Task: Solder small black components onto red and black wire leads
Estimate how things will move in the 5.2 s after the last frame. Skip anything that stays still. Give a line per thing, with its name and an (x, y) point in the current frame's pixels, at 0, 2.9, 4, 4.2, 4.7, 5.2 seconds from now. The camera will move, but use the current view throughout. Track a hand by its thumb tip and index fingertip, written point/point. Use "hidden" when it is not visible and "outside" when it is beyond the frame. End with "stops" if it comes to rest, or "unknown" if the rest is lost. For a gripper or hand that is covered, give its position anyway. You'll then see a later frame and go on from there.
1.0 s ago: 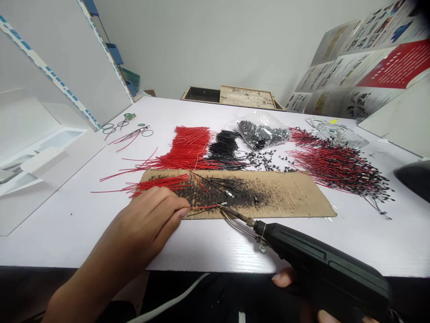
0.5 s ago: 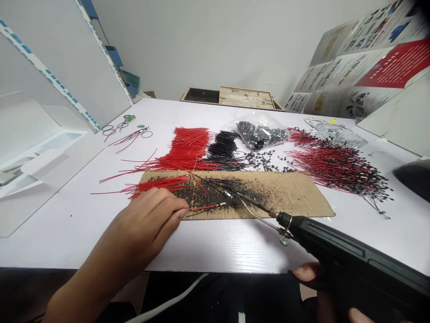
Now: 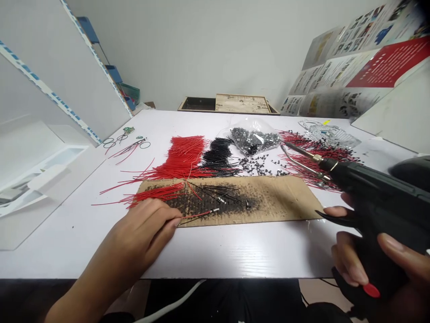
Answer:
black soldering gun: hidden (366, 178) (354, 189) (351, 189) (355, 187) (357, 187)
left hand: (174, 221)/(178, 224) (220, 205)/(223, 213) (222, 209)/(219, 210) (221, 207)/(219, 210) (226, 212)/(227, 209) (220, 213)/(229, 217)

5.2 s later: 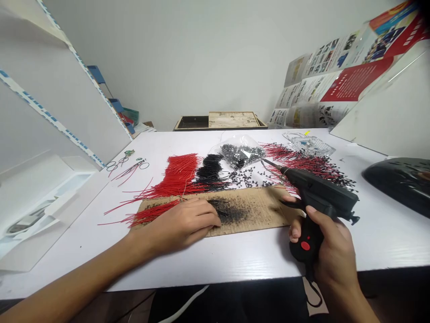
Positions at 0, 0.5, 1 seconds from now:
left hand: (212, 225)/(220, 228) (212, 225)/(221, 227) (164, 192)/(169, 190)

